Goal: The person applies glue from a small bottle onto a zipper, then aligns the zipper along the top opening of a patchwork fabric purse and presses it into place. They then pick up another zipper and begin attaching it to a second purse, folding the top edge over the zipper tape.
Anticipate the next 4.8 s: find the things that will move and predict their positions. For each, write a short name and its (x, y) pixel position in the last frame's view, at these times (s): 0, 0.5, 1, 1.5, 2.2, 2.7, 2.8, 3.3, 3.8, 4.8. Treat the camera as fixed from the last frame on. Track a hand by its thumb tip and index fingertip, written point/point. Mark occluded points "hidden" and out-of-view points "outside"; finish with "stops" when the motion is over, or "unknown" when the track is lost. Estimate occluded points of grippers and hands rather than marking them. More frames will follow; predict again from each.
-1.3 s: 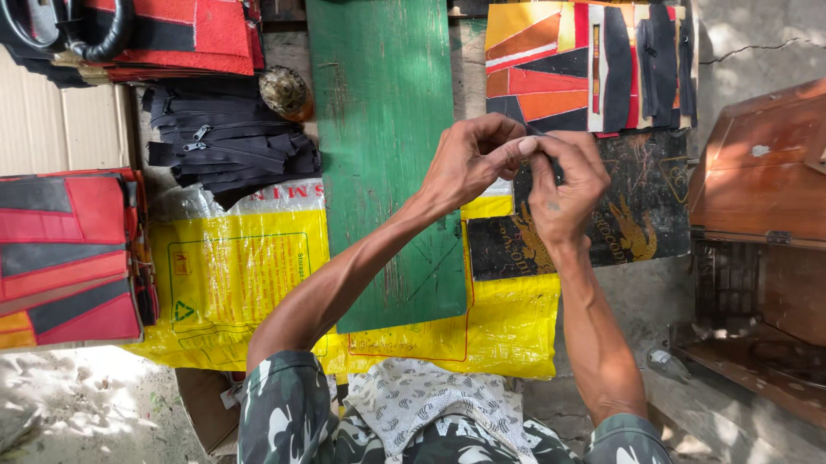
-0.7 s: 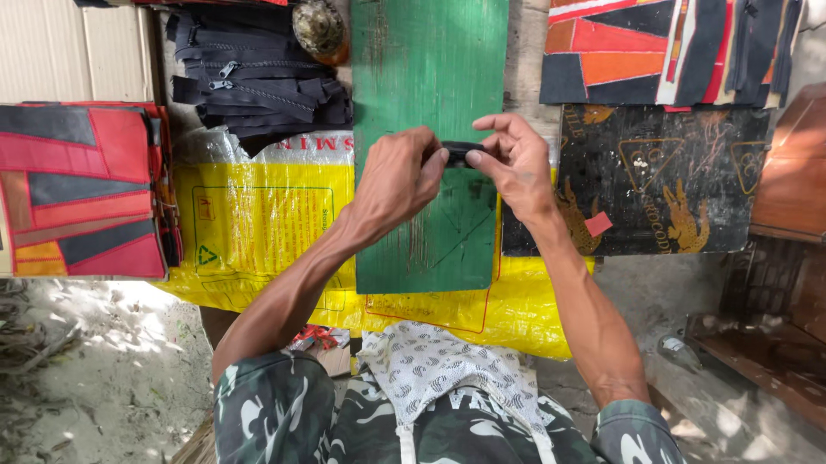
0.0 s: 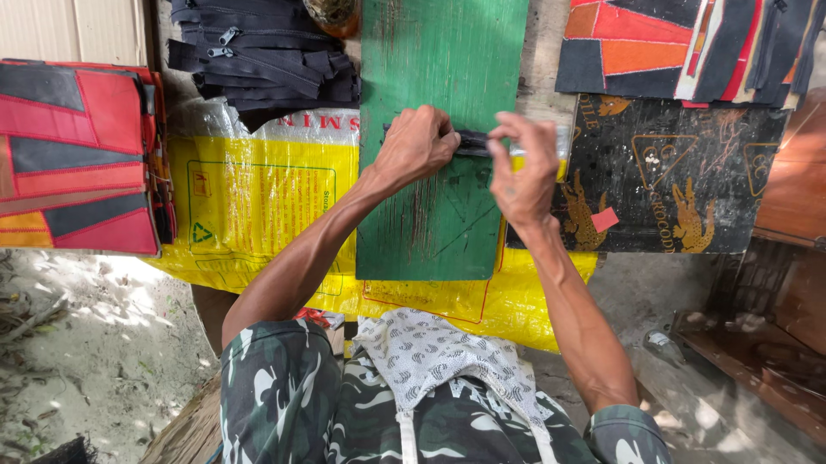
black zipper: (452, 142) (430, 141) (440, 144) (440, 144) (440, 144) (440, 144) (440, 144) (440, 144) hidden hidden
patchwork purse panels with black top and white slot: (649, 39) (649, 39) (649, 39) (761, 53) (499, 157) (444, 225) (445, 226) (442, 217) (447, 153) (444, 142)
left hand: (452, 136)/(443, 139) (408, 116)/(397, 118) (444, 108)/(417, 140) (488, 115)/(468, 83) (420, 223)/(413, 192) (396, 227)/(394, 216) (400, 225)/(395, 217) (405, 212)/(401, 195) (408, 141)/(408, 123) (410, 119)/(409, 101)
right hand: (492, 141)/(500, 113) (464, 146)/(465, 117) (596, 94)/(610, 92) (804, 84)/(797, 74) (641, 214)/(599, 156) (496, 224)/(504, 198) (500, 214)/(507, 194) (498, 191)/(505, 172) (514, 130)/(526, 110) (501, 118)/(521, 99)

